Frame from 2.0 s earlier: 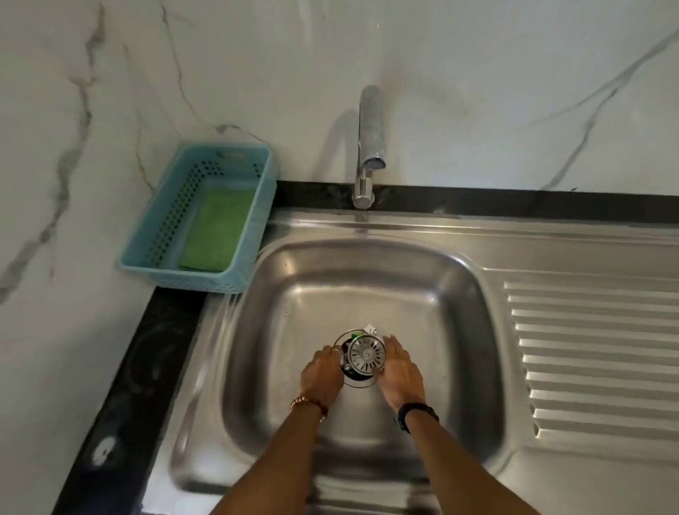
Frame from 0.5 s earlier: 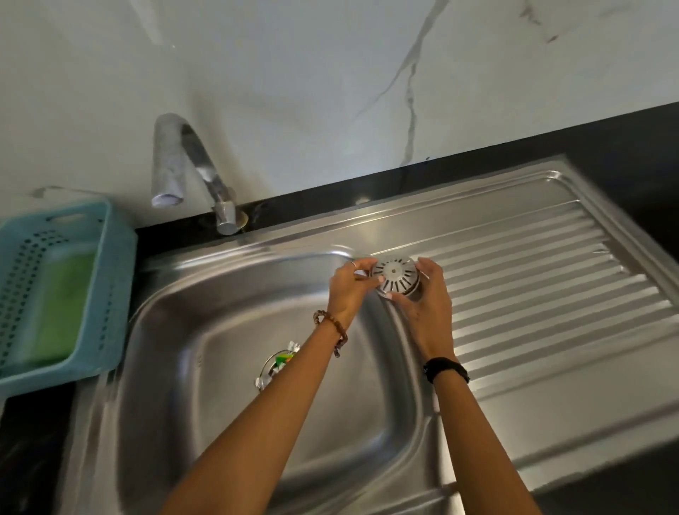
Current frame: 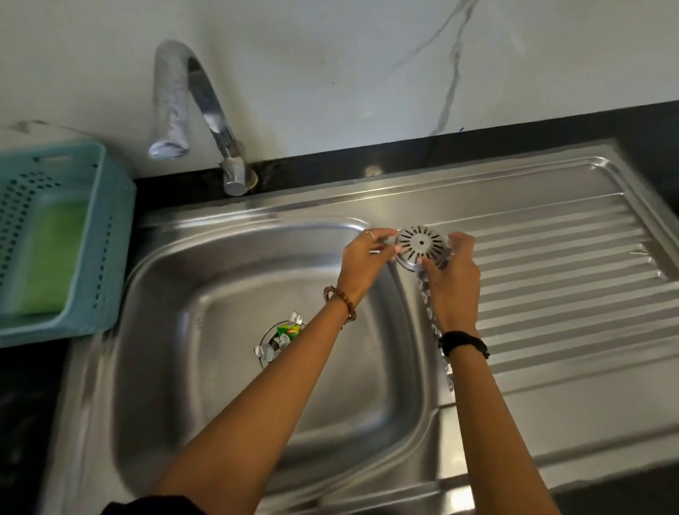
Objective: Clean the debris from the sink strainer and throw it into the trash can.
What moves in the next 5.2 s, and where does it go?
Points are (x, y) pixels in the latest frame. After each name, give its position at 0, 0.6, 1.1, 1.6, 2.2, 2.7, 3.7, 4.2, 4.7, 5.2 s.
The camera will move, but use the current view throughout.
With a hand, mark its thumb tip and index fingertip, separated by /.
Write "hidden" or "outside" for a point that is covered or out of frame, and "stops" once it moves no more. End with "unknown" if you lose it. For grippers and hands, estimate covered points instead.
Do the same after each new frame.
crumpled clear-silver wrapper scrap: (262, 351) (258, 356) (247, 360) outside outside outside hidden hidden hidden hidden
silver and orange wrapper scrap: (280, 341) (278, 350) (287, 343) (162, 458) outside outside hidden hidden hidden hidden
green and yellow wrapper: (289, 331) (289, 331) (289, 331) (289, 331) (289, 331) (289, 331) (289, 331) (289, 331) (293, 336) (258, 351)
green and silver wrapper strip: hidden hidden hidden hidden hidden hidden hidden (290, 366) (290, 353) (291, 343)
left hand: (396, 245)/(392, 231) (272, 360)/(264, 346) (253, 359)/(257, 351) (126, 478)/(122, 480) outside outside outside (266, 363)/(269, 359) (284, 353)/(284, 351) (273, 363)/(268, 364)
right hand: (423, 256)/(445, 236) (286, 347)/(292, 348) (292, 347)/(295, 352) (183, 440)/(190, 468) outside outside outside (309, 344)/(306, 354) (302, 349)/(303, 349) (305, 352)/(312, 353)

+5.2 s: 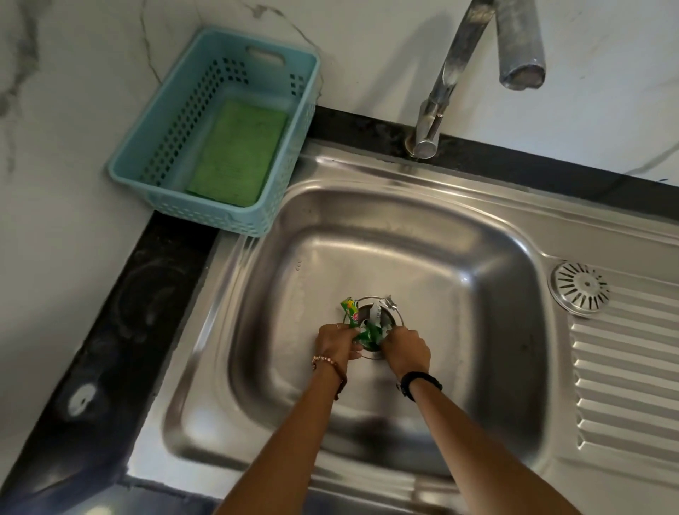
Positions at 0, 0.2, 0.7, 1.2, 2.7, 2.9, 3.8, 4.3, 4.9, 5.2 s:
green and yellow wrapper: (354, 316) (346, 318) (316, 321) outside outside stops
green and silver wrapper strip: (379, 322) (381, 320) (360, 330) outside hidden hidden hidden hidden hidden hidden
small orange-pink wrapper scrap: hidden hidden hidden hidden hidden hidden (367, 315) (348, 314) outside outside
small green wrapper scrap: hidden hidden hidden (362, 386) (362, 386) hidden hidden (389, 323) outside outside
left hand: (359, 334)/(359, 333) (355, 339)/(352, 338) (334, 355)/(332, 352) outside outside (306, 366)/(315, 371) (362, 315)/(364, 312) (355, 325)/(355, 327) outside outside
right hand: (391, 336)/(392, 341) (388, 332)/(389, 334) (364, 343)/(362, 358) outside outside (333, 366)/(317, 392) (386, 329)/(383, 330) (386, 312)/(386, 324) outside outside

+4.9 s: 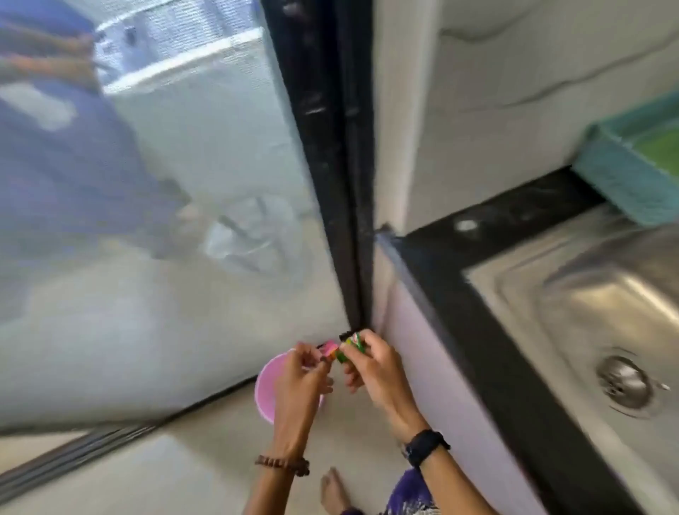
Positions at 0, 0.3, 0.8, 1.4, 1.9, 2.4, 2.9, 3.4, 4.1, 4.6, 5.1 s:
small orange-pink wrapper scrap: (328, 351) (240, 388) hidden hidden hidden hidden hidden hidden hidden hidden hidden
small green wrapper scrap: (351, 348) (271, 378) (287, 391) hidden hidden hidden hidden hidden hidden hidden hidden
tiny silver foil scrap: (663, 385) (663, 385) (663, 385) (663, 385) (663, 385) (663, 385) (652, 378) (599, 330) (275, 372) hidden hidden
left hand: (325, 361)/(321, 366) (244, 404)/(242, 404) (272, 406)/(273, 400) (298, 329)/(305, 330) (654, 359)/(669, 366) (635, 363)/(633, 363) (622, 372)/(615, 372) (580, 324)/(593, 329) (269, 386)/(270, 382) (279, 398)/(282, 391) (306, 351)/(317, 347)
right hand: (341, 348)/(344, 357) (262, 383)/(259, 380) (290, 392)/(284, 375) (302, 317)/(293, 318) outside outside (666, 378)/(658, 376) (587, 320)/(578, 324) (270, 377)/(266, 379) (290, 378)/(285, 384) (314, 333)/(305, 335)

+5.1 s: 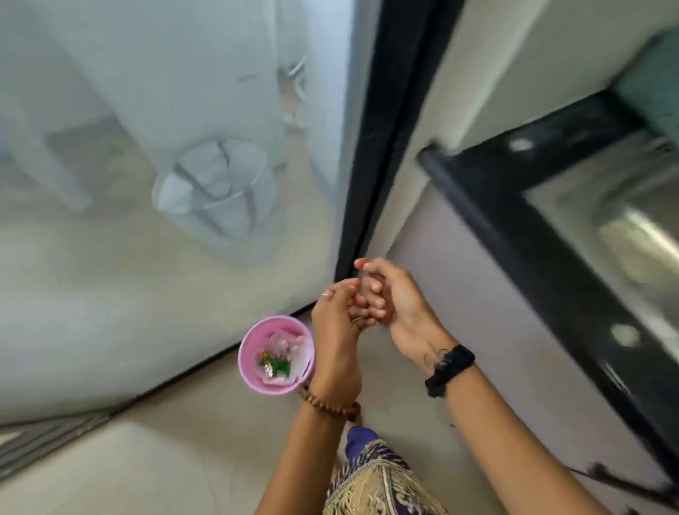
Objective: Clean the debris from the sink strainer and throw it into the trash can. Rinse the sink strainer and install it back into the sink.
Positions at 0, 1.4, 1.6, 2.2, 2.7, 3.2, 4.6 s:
left hand: (358, 288)/(368, 283) outside outside outside outside outside outside
right hand: (363, 268)/(357, 269) outside outside outside outside outside outside

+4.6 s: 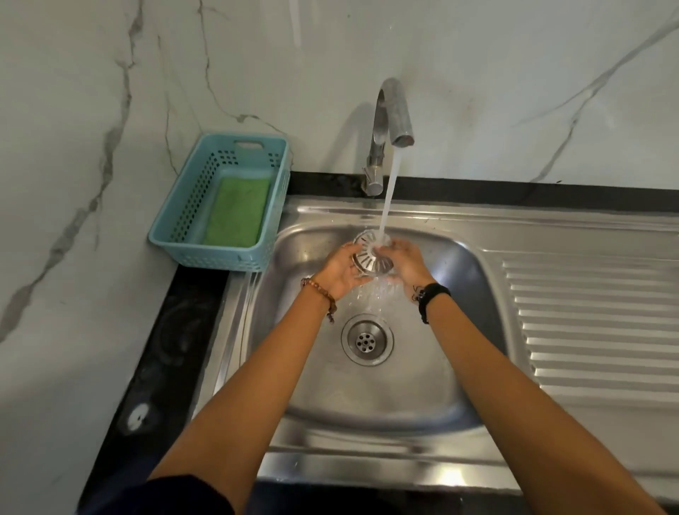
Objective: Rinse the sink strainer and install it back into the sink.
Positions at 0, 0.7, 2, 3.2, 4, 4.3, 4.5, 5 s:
round metal sink strainer: (372, 253) (371, 252) (367, 254) (391, 310) (367, 337) stops
left hand: (365, 243)/(370, 247) (365, 258)/(367, 251) (365, 262)/(366, 249) (367, 339)/(350, 282) (365, 356)/(353, 322) (359, 358)/(351, 316) (361, 353)/(352, 315) (368, 352)/(366, 323)
right hand: (374, 249)/(373, 244) (389, 253)/(397, 234) (391, 156)/(378, 158) (406, 300)/(398, 292) (386, 335)/(383, 327) (384, 333)/(380, 326) (368, 349)/(379, 331) (372, 342)/(378, 345)

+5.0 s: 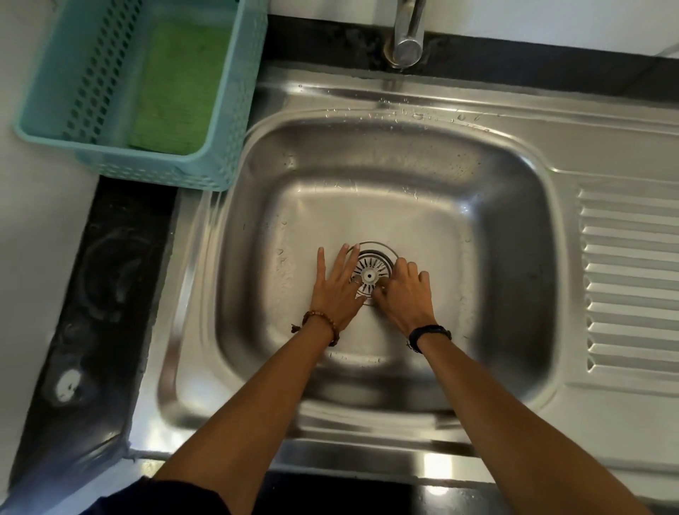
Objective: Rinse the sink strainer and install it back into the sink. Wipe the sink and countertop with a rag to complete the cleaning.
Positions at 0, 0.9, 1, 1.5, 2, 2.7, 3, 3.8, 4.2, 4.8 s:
green cleaning rag: (181, 87) (181, 87) (181, 87) (181, 74) outside (361, 167) (420, 205) (337, 104) (305, 132) (328, 110)
teal plastic basket: (146, 76) (146, 76) (146, 76) (146, 76) (146, 76) (146, 76) (146, 76) (144, 49) stops
left hand: (370, 291)/(371, 256) (307, 197)/(302, 126) (226, 120)/(204, 35) (142, 101)/(132, 60) outside (309, 130)/(363, 128) (367, 164)/(394, 178) (235, 102)/(210, 26) (234, 86)/(218, 40) (227, 91)/(214, 30)
right hand: (376, 279)/(383, 281) (306, 174)/(301, 165) (225, 95)/(217, 87) (179, 77)/(198, 58) outside (422, 115)/(435, 58) (393, 224)/(397, 193) (274, 110)/(330, 75) (245, 148)/(249, 117) (300, 120)/(297, 86)

